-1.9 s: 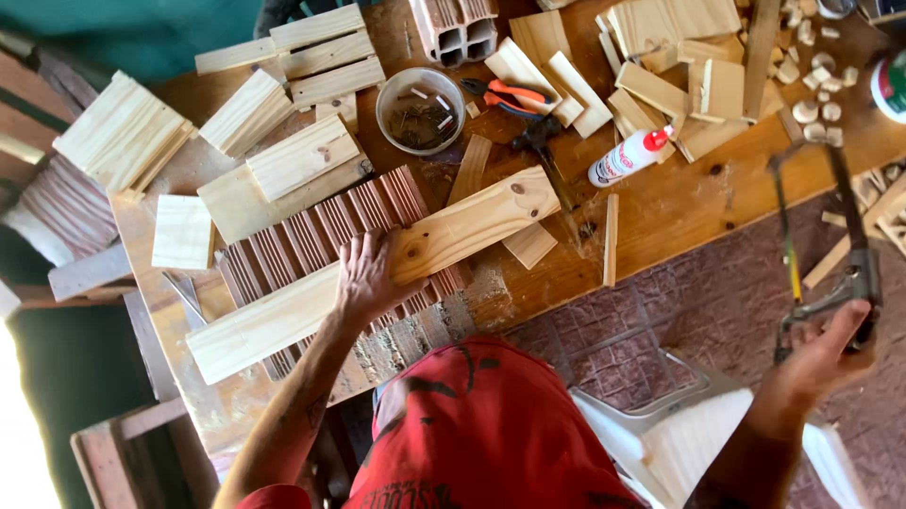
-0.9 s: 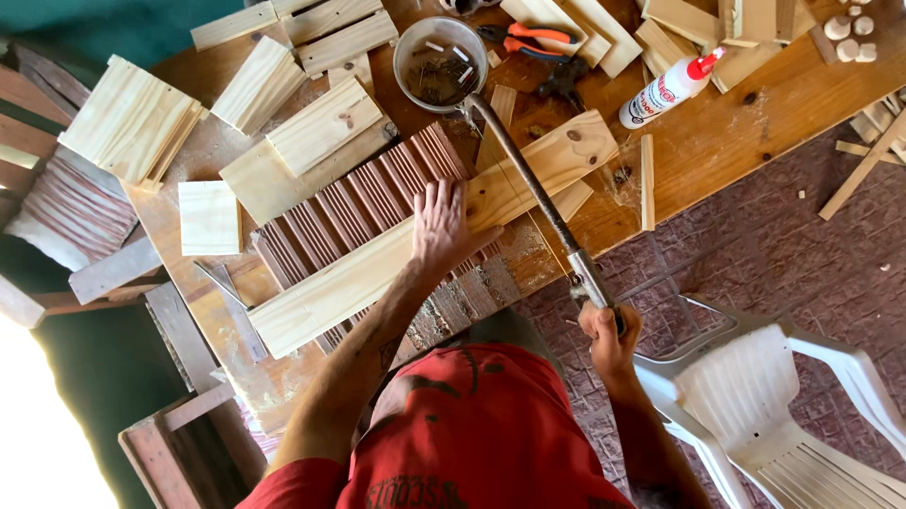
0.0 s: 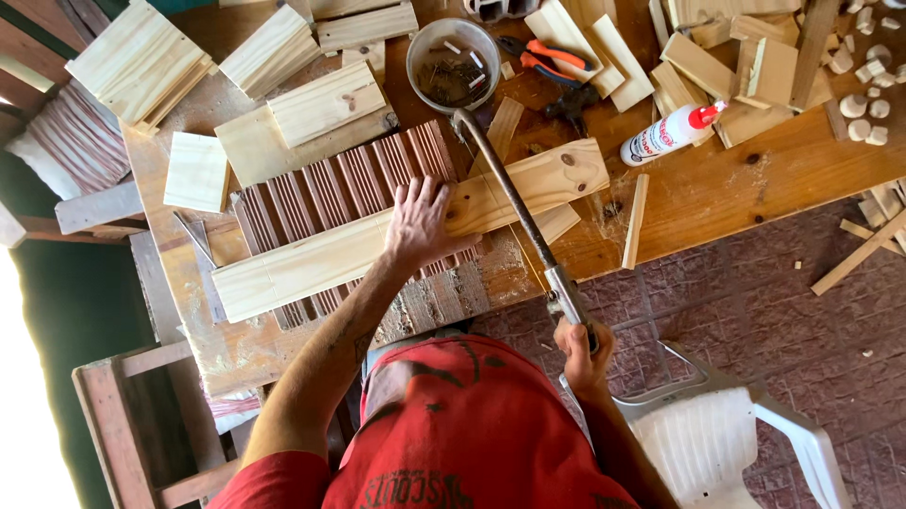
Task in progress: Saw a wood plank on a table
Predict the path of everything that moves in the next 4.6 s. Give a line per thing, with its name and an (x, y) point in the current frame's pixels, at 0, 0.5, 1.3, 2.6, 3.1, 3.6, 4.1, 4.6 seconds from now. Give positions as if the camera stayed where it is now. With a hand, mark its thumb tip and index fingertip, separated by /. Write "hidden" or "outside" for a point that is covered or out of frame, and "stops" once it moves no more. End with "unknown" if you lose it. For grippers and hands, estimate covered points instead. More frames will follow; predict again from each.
metal-framed hacksaw: (524, 219) (531, 214) (527, 214) (531, 220) (532, 221) (516, 192) (515, 178) (513, 176)
left hand: (471, 239)/(451, 190) (477, 240)/(461, 190) (483, 241)/(464, 179) stops
right hand: (576, 327)/(572, 348) (576, 327)/(573, 358) (572, 331)/(568, 359) (573, 340)/(567, 362) (576, 341)/(564, 344) (560, 319)/(565, 348) (548, 278)/(552, 315) (549, 284)/(539, 313)

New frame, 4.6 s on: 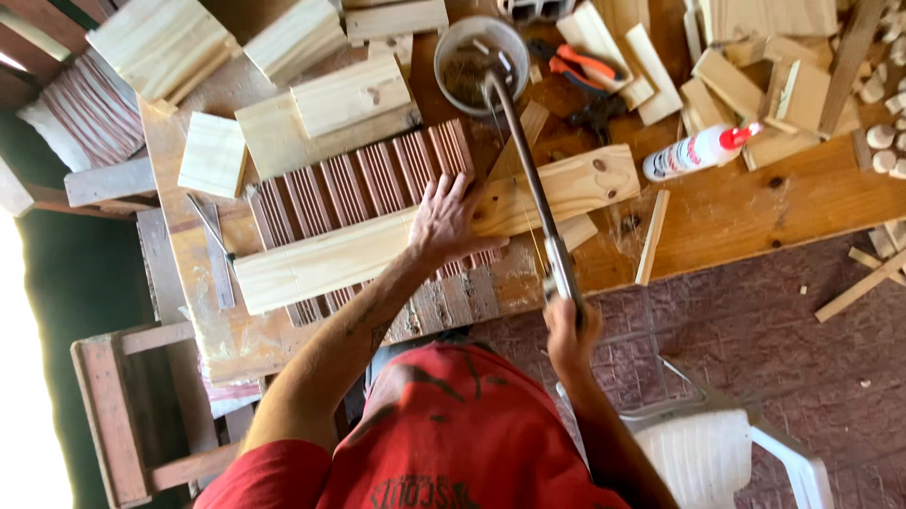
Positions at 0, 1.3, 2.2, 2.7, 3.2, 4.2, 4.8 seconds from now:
metal-framed hacksaw: (535, 187) (548, 223) (555, 239) (555, 239) (553, 232) (554, 232) (564, 229)
right hand: (563, 298)/(550, 327) (580, 338)/(565, 356) (568, 313)/(554, 337) (577, 351)/(576, 380) (584, 349)/(579, 380) (562, 336)/(557, 357) (603, 348)/(582, 373)

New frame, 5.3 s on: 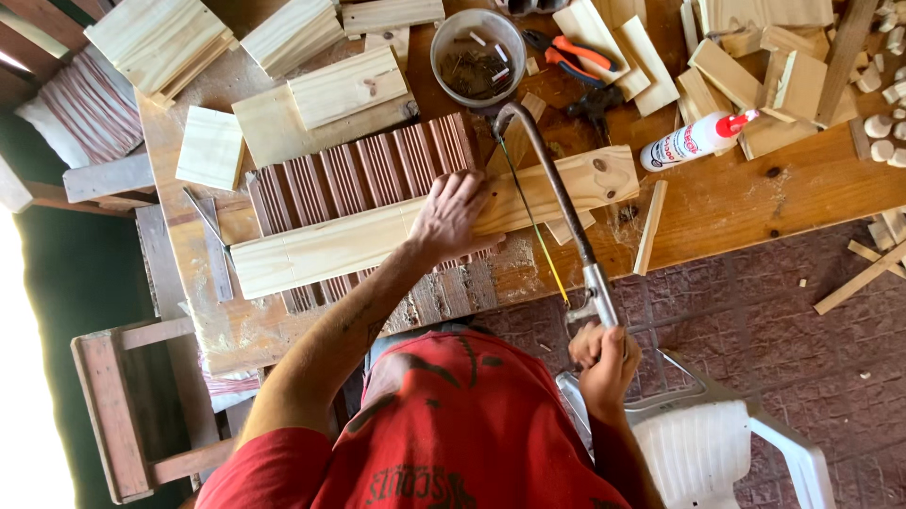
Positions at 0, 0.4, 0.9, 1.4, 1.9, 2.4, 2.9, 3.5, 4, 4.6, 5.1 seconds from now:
metal-framed hacksaw: (568, 216) (571, 217) (562, 216) (533, 184) (539, 186) (545, 201) (534, 172) (555, 227) (534, 176) (550, 217) (546, 238)
long knotted pine plank: (436, 222) (437, 223) (438, 221) (435, 221) (433, 223) (439, 221) (437, 219) (436, 218) (435, 219) (451, 251) (456, 269)
ribbed red clay brick: (368, 192) (368, 192) (368, 192) (368, 192) (368, 192) (368, 192) (368, 192) (368, 192) (368, 192) (385, 214) (385, 233)
left hand: (503, 243)/(496, 176) (499, 237)/(505, 204) (502, 244)/(486, 176) (507, 239)/(484, 175) (507, 239)/(491, 176) (504, 240)/(491, 177) (511, 236)/(487, 172) (515, 228)/(489, 173) (490, 183)/(472, 145) (440, 144)/(421, 150) (443, 164)/(427, 172)
right hand: (614, 329)/(594, 357) (619, 325)/(594, 357) (605, 329)/(588, 364) (558, 293)/(548, 312) (563, 304)/(555, 321) (573, 324)/(576, 333) (560, 279)/(555, 296) (600, 347)/(591, 364) (566, 282)/(550, 315) (573, 326)/(566, 356) (567, 343)/(562, 361)

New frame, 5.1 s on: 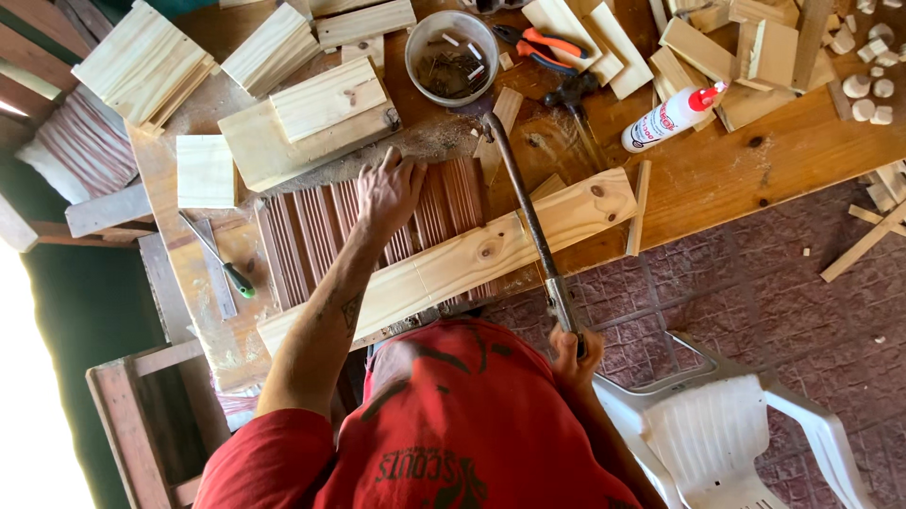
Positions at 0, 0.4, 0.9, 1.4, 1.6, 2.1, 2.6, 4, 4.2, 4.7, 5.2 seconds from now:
metal-framed hacksaw: (532, 226) (522, 235) (522, 231) (525, 239) (519, 241) (522, 246) (534, 267) (524, 236) (542, 262) (507, 226) (521, 229)
long knotted pine plank: (449, 266) (440, 279) (434, 279) (435, 276) (442, 272) (446, 275) (452, 271) (449, 271) (451, 267) (443, 273) (447, 275)
ribbed red clay brick: (377, 238) (368, 261) stops
left hand: (426, 165)/(412, 174) (408, 188)/(396, 199) (465, 284)/(455, 237) (508, 283)/(484, 220) (503, 282)/(482, 235) (514, 278)/(484, 239) (519, 281)/(481, 243) (521, 274)/(483, 243) (515, 277)/(483, 242) (503, 281)/(484, 244) (506, 283)/(485, 239)
right hand: (562, 327)/(559, 346) (570, 340)/(561, 343) (570, 343)/(567, 342) (562, 345)/(556, 356) (563, 350)/(556, 370) (567, 355)/(559, 375) (587, 381)/(572, 394) (570, 343)/(557, 357) (586, 368)/(587, 380) (558, 331)/(563, 348) (561, 338)/(565, 360)

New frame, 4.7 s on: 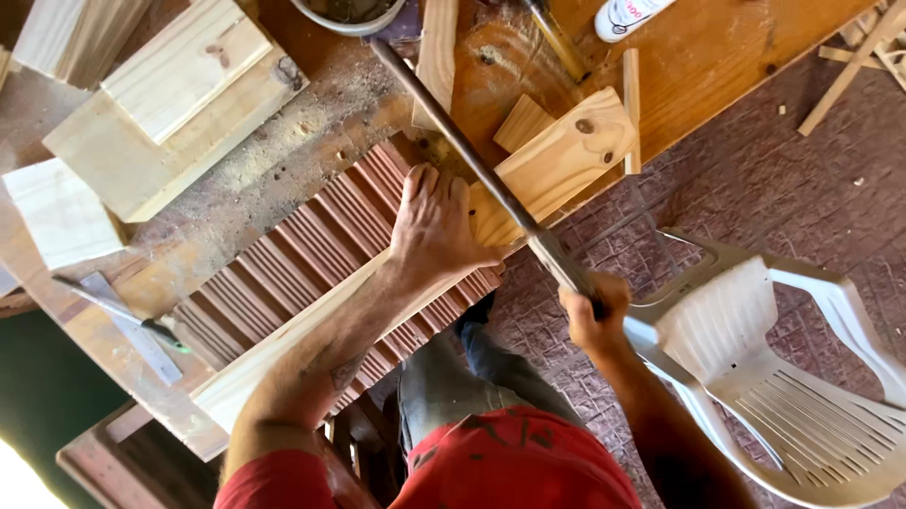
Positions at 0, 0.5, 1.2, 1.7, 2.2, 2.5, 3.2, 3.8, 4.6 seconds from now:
metal-framed hacksaw: (484, 177) (504, 178) (504, 170) (518, 183) (553, 246) (512, 189) (504, 175) (494, 176) (502, 159)
long knotted pine plank: (422, 260) (426, 260) (421, 261) (429, 255) (426, 260) (429, 259) (435, 253) (442, 245) (429, 253)
left hand: (499, 254)/(464, 211) (503, 255)/(464, 205) (514, 249)/(463, 206) (497, 252)/(466, 205) (498, 254)/(465, 208) (501, 256)/(463, 209) (523, 246)/(467, 214) (524, 249)/(465, 214) (514, 252)/(473, 212)
right hand: (576, 293)/(587, 310) (585, 304)/(593, 327) (596, 294)/(585, 309) (574, 288)/(591, 311) (631, 362)/(626, 375) (584, 309)/(596, 330) (591, 292)/(582, 315) (596, 310)/(579, 321) (587, 298)/(590, 321)

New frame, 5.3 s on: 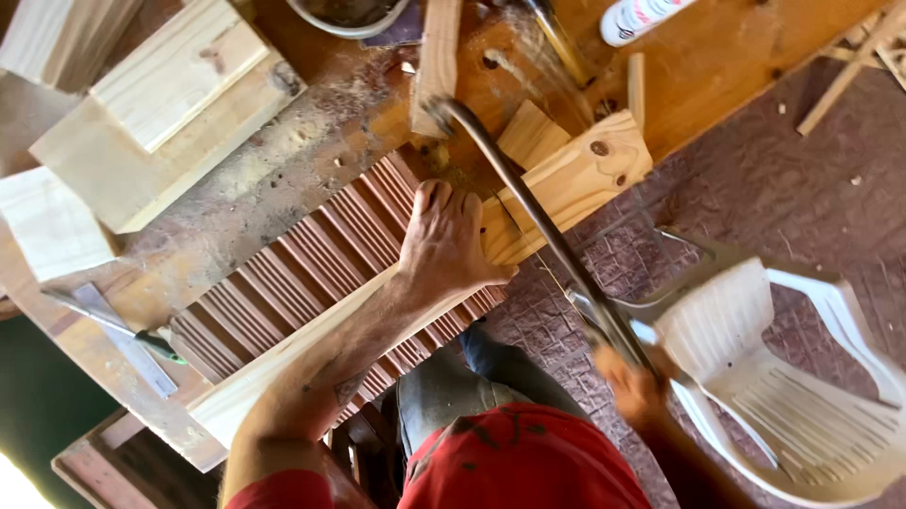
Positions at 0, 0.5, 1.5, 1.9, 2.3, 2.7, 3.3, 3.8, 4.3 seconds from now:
metal-framed hacksaw: (545, 230) (517, 204) (500, 172) (502, 164) (506, 167) (508, 169) (551, 241) (509, 181) (525, 188)
right hand: (619, 356)/(616, 373) (599, 343)/(597, 365) (595, 308)/(583, 323) (593, 310)/(586, 329) (589, 311)/(592, 335) (579, 336)/(592, 355) (624, 384)/(632, 406) (583, 316)/(571, 334) (596, 327)/(602, 355)

